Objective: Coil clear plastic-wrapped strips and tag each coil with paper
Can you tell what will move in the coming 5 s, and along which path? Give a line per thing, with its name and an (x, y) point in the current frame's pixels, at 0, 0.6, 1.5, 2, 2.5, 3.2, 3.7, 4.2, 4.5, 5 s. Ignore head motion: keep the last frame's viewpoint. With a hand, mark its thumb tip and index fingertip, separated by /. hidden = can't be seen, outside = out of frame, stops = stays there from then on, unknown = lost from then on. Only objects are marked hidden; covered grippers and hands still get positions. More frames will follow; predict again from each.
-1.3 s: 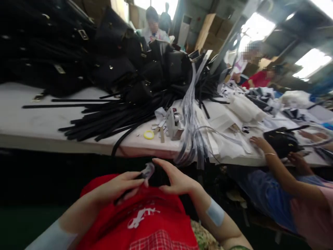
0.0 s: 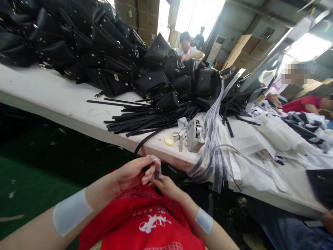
clear plastic-wrapped black strip: (156, 167) (164, 167) (159, 166) (162, 164) (150, 155) (156, 144) (160, 148) (158, 166) (162, 172) (162, 178)
left hand: (154, 158)/(159, 164) (162, 167)/(160, 186) (159, 154)/(161, 168) (157, 162)/(151, 168) (159, 144)/(159, 147) (151, 130)/(160, 145) (165, 158)/(159, 159) (158, 151)/(164, 168) (160, 155)/(165, 164) (163, 163)/(166, 166)
right hand: (149, 184)/(147, 188) (163, 168)/(163, 158) (159, 171)/(152, 166) (170, 169)/(164, 175) (147, 186)/(139, 191) (170, 158)/(166, 159) (166, 162)/(163, 170) (166, 166)/(155, 175) (163, 172)/(162, 175) (159, 185)/(159, 178)

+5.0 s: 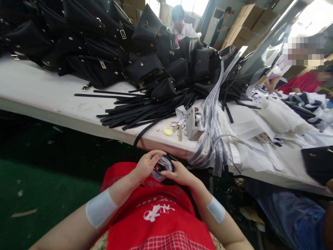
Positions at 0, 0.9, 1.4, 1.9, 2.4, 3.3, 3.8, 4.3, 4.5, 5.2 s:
clear plastic-wrapped black strip: (162, 167) (156, 191) (161, 193) (159, 191) (159, 194) (160, 187) (161, 193) (161, 193) (162, 192) (159, 181)
white paper tag: (181, 132) (182, 153) (183, 171) (167, 192) (170, 185) (165, 180) (163, 183) (164, 187) (165, 184) (163, 171)
left hand: (163, 154)/(165, 156) (160, 175)/(162, 178) (160, 183)/(166, 184) (164, 174)/(166, 179) (166, 180)/(167, 186) (164, 181)/(161, 187) (164, 180)/(160, 184) (166, 179)/(161, 183) (168, 187)/(163, 184) (167, 172)/(164, 171)
right hand: (160, 175)/(160, 168) (187, 139)/(185, 139) (189, 174)/(192, 179) (167, 195)/(172, 198) (170, 181)/(172, 182) (165, 174)/(165, 176) (165, 178)/(164, 178) (164, 184)/(163, 183) (164, 182)/(162, 182) (173, 179)/(164, 167)

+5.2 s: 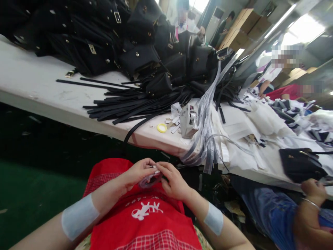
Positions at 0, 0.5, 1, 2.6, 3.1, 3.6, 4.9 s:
clear plastic-wrapped black strip: (150, 179) (154, 177) (156, 176) hidden hidden hidden hidden
clear plastic-wrapped black strip: hidden hidden hidden hidden hidden (206, 142) (159, 183)
right hand: (164, 177)/(156, 165) (196, 122)/(195, 127) (194, 134)/(194, 138) unknown

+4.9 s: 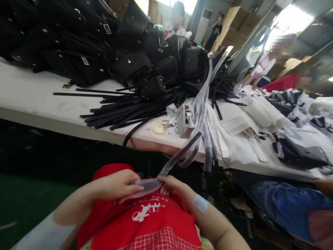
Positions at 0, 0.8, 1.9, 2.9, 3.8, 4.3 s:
clear plastic-wrapped black strip: (156, 182) (139, 192) (153, 175) (152, 156) (159, 158) (147, 166)
left hand: (144, 188)/(131, 197) (152, 185)/(149, 188) (140, 186)/(139, 191) (153, 142)/(153, 146) (154, 162)/(150, 170) (147, 159)/(152, 158)

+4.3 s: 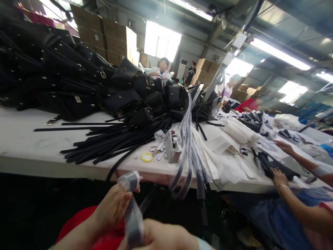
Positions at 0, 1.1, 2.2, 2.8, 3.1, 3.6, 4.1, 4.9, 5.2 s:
clear plastic-wrapped black strip: (132, 201) (133, 191) (137, 183) (134, 183) (140, 218) (137, 224) (129, 238) (133, 236) (133, 238)
white paper tag: hidden hidden hidden hidden hidden hidden (152, 150) (139, 219) (140, 222)
left hand: (132, 194)/(138, 192) (128, 176)/(127, 209) (145, 187)/(130, 201) (126, 169)/(136, 179) (142, 200)/(148, 190) (140, 199)/(145, 202) (135, 211)/(139, 219) (140, 207)/(144, 215) (139, 210)/(143, 217)
right hand: outside (148, 191)/(146, 184) (148, 188)/(149, 190) (141, 188)/(135, 193) (144, 219)/(150, 215) (139, 218)/(141, 216) (155, 154)/(152, 151) (157, 218)/(149, 211) (156, 226)/(148, 219)

